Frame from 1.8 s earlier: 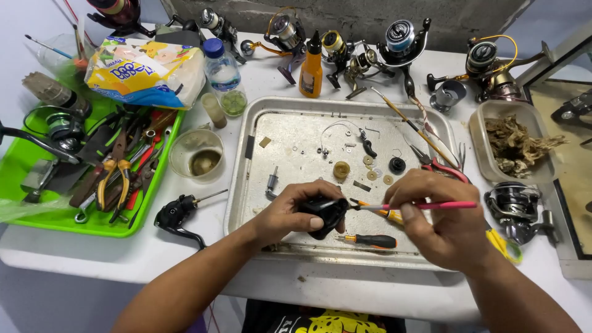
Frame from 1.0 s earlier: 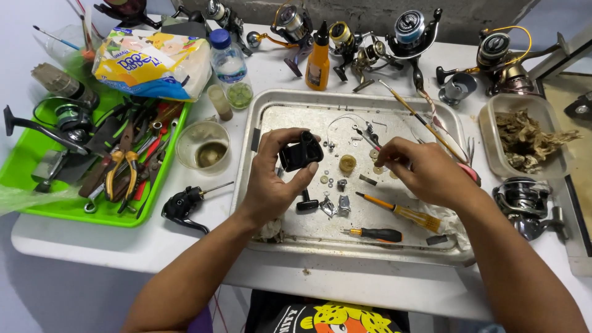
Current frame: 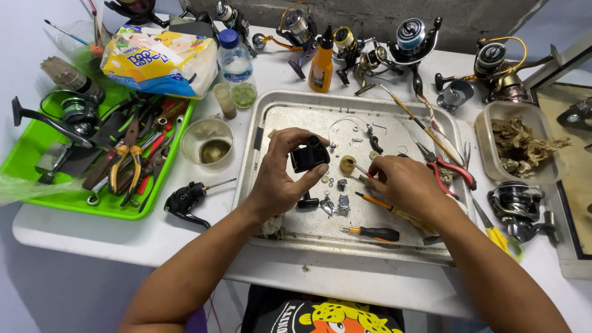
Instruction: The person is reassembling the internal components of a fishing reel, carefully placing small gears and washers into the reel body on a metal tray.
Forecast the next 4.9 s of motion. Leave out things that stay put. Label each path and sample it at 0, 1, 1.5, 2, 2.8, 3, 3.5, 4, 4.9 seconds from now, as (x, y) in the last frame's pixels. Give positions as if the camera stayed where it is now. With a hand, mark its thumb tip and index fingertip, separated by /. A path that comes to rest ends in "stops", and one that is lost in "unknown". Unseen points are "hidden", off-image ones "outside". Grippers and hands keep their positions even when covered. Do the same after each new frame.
black reel body housing: (309, 155) (312, 159) (314, 162) (316, 167) (319, 181) (320, 182) (331, 180) (331, 184) (330, 191)
curved chrome cap piece: (343, 203) (343, 203) (345, 206) (352, 187) (345, 185) (346, 183) (343, 178) (343, 184) (335, 194)
left hand: (327, 169)/(315, 138) (324, 171)/(323, 140) (327, 171)/(324, 140) (329, 182)/(331, 150) (342, 197)/(339, 177) (343, 194)/(342, 173) (335, 201)/(346, 158) (345, 196)/(348, 169) (333, 206)/(351, 187)
right hand: (370, 182)/(372, 177) (354, 219)/(351, 202) (346, 217)/(346, 205) (362, 201)/(358, 192) (353, 202)/(348, 175) (355, 195)/(351, 175) (343, 193)/(351, 175) (339, 196)/(350, 185) (340, 209)/(352, 195)

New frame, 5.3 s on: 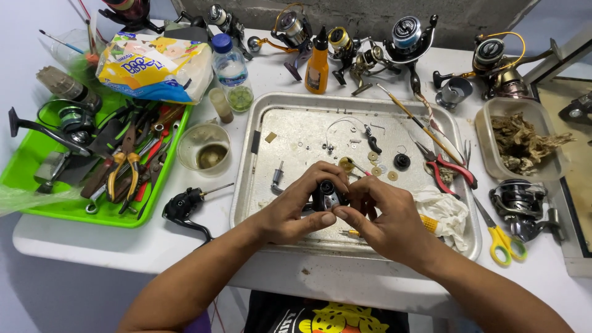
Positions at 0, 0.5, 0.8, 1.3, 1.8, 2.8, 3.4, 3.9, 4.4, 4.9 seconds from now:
black reel body housing: (326, 196) (325, 195) (325, 197) (321, 196) (323, 186) (313, 173) (323, 187) (324, 188) (323, 192) (327, 196)
curved chrome cap piece: (330, 200) (339, 201) (337, 202) (330, 199) (345, 197) (355, 207) stops
silver openwork trim plate: hidden hidden hidden hidden hidden (336, 188) (331, 185) (333, 189) (330, 191) (332, 199)
left hand: (333, 217)/(347, 188) (339, 209)/(347, 183) (339, 214)/(349, 184) (338, 210)/(347, 186) (338, 212)/(343, 174) (330, 196)/(328, 161) (339, 201)/(344, 175) (337, 205)/(346, 176) (335, 203)/(346, 179) (337, 208)/(353, 182)
right hand: (339, 210)/(350, 198) (338, 209)/(338, 195) (340, 207)/(338, 192) (336, 207)/(333, 193) (344, 203)/(345, 184) (342, 189)/(337, 181) (343, 184)/(337, 182) (337, 197)/(337, 187) (335, 196)/(335, 197) (338, 200)/(343, 211)

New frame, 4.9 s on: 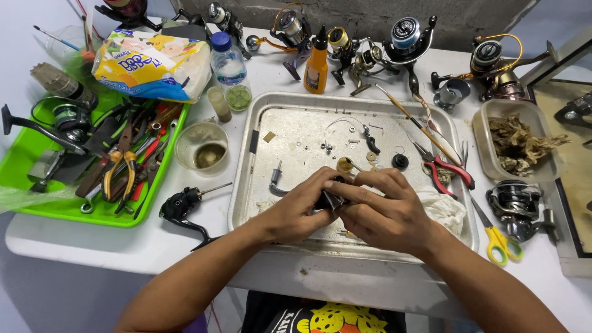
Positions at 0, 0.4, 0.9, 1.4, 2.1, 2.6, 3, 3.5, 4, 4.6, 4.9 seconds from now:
black reel body housing: (328, 196) (324, 188) (324, 190) (323, 194) (329, 196) (322, 190) (257, 137) (238, 132) (291, 163) (277, 150) (280, 151)
silver openwork trim plate: (334, 199) (334, 189) (334, 191) (334, 196) (337, 198) (329, 191) (260, 136) (244, 129) (299, 162) (281, 150) (284, 151)
crumpled white tissue: (444, 214) (444, 214) (444, 214) (444, 214) (444, 214) (444, 214) (444, 214) (444, 214) (444, 214) (444, 214) (430, 196)
left hand: (338, 208)/(354, 182) (335, 209)/(348, 174) (338, 206)/(350, 174) (342, 212)/(347, 183) (347, 215)/(349, 187) (340, 206)/(338, 180) (275, 141)/(270, 125) (255, 133)/(249, 115) (310, 172)/(303, 151) (295, 157)/(290, 137) (298, 157)/(293, 137)
right hand: (340, 200)/(345, 211) (344, 194)/(337, 190) (341, 198)/(336, 192) (338, 203)/(334, 188) (341, 206)/(347, 163) (387, 160)/(407, 144) (388, 150)/(399, 162) (363, 183)/(370, 174) (398, 165)/(395, 159) (423, 235)/(429, 211) (434, 236)/(438, 222)

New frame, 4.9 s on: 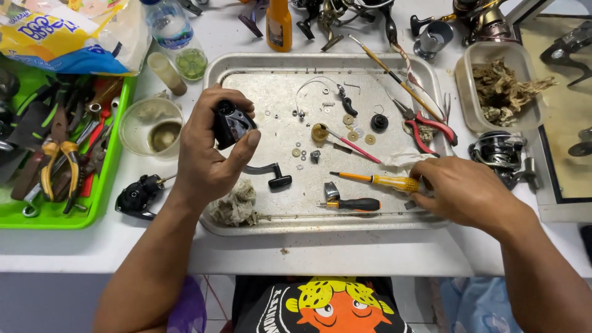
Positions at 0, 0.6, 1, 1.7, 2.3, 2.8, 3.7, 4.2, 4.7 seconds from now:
black reel body housing: (232, 125) (226, 123) (225, 122) (220, 120) (219, 121) (220, 121) (220, 122) (218, 122) (227, 123)
silver openwork trim plate: (238, 124) (232, 122) (232, 121) (224, 118) (225, 120) (225, 120) (226, 121) (225, 121) (234, 122)
yellow-handled screwdriver: (380, 180) (399, 145) (385, 165) (500, 69) (412, 126) (383, 123) (361, 184) stops
crumpled white tissue: (407, 165) (422, 162) (409, 147) (501, 128) (428, 167) (384, 154) (390, 155) stops
left hand: (255, 130)/(247, 107) (249, 129)/(242, 104) (248, 129)/(241, 105) (242, 125)/(233, 100) (242, 127)/(235, 103) (242, 129)/(235, 103) (243, 130)/(236, 104) (241, 129)/(232, 103) (249, 130)/(242, 105)
right hand: (416, 198)/(419, 183) (439, 166)/(437, 143) (422, 176)/(415, 158) (558, 93)/(552, 75) (454, 137)/(448, 132) (421, 136)/(414, 126) (427, 159)/(438, 146) (434, 144)/(448, 138) (423, 142)/(444, 127)

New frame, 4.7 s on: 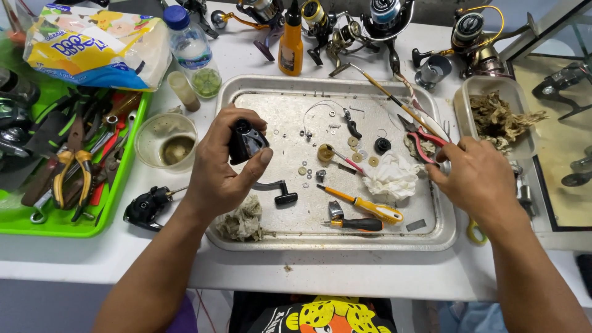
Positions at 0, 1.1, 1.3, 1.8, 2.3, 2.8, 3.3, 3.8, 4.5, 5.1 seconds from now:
black reel body housing: (246, 142) (292, 168) (293, 164) (288, 164) (278, 161) (270, 154) (266, 148) stops
silver openwork trim plate: (253, 141) (301, 167) (302, 162) (297, 163) (286, 159) (279, 153) (274, 148) stops
left hand: (266, 149)/(261, 125) (310, 178)/(306, 151) (312, 171)/(307, 146) (307, 171)/(301, 146) (298, 169)/(289, 142) (290, 163)/(282, 137) (285, 158)/(277, 132) stops
right hand: (424, 166)/(444, 152) (420, 127)/(419, 118) (426, 120)/(430, 116) (416, 127)/(422, 123) (430, 119)/(438, 115) (431, 135)/(435, 122) (452, 165)/(446, 152) (454, 197)/(442, 185) (447, 195)/(436, 186) (449, 195)/(439, 189)

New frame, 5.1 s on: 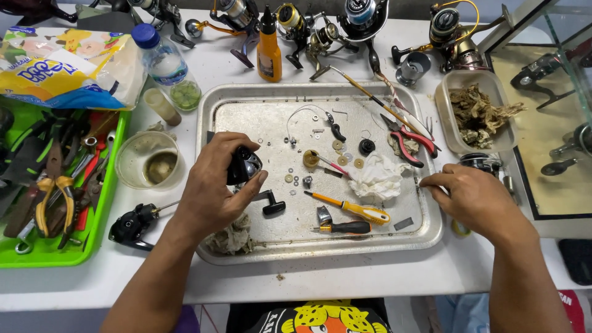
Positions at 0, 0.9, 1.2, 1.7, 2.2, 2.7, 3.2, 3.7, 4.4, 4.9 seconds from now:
right hand: (433, 191)/(423, 185) (429, 197)/(420, 190) (421, 194)/(419, 188) (424, 190)/(426, 182) (428, 183)/(427, 178) (435, 197)/(438, 195) (426, 204)/(429, 200) (428, 191)/(427, 178) (415, 185)/(420, 176) (416, 185)/(422, 178)

